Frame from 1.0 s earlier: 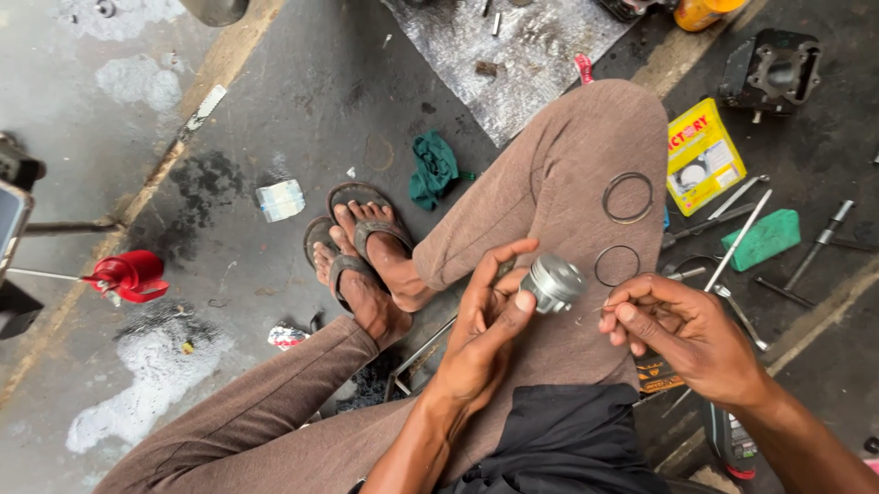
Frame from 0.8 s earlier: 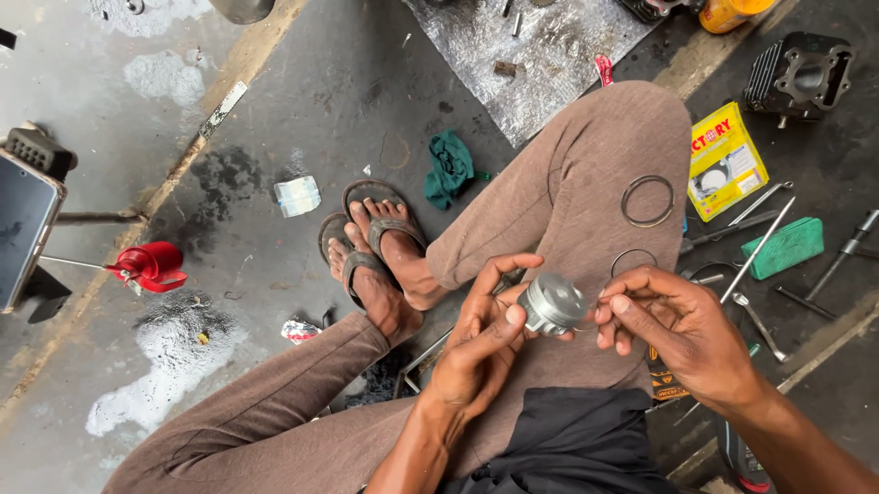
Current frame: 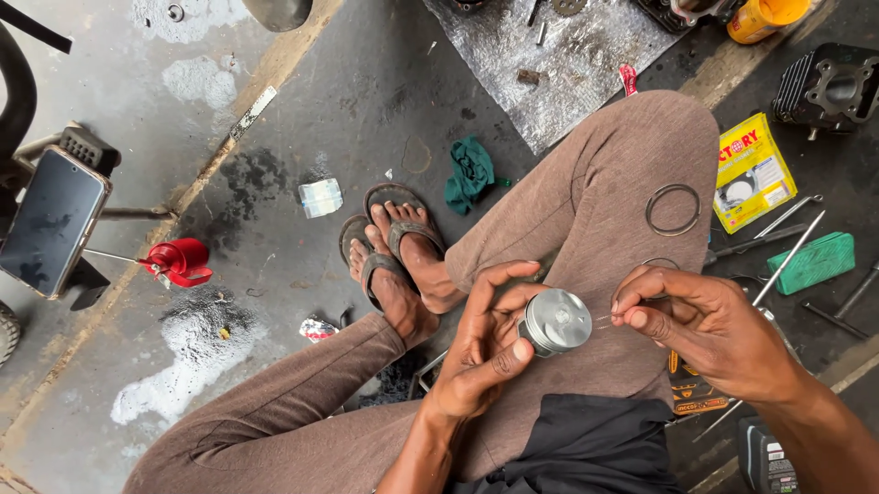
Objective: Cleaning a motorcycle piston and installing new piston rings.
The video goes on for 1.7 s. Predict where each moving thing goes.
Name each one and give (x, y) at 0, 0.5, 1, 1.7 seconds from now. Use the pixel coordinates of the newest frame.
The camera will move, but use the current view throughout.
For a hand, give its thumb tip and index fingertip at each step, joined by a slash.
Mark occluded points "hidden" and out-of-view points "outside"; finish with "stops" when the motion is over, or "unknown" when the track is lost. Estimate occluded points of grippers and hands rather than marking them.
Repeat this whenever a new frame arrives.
left hand: (532, 349)/(531, 266) (536, 341)/(524, 263) (559, 347)/(529, 276) (553, 349)/(541, 296)
right hand: (631, 319)/(619, 316) (620, 315)/(602, 303) (638, 260)/(616, 252) (595, 375)/(569, 290)

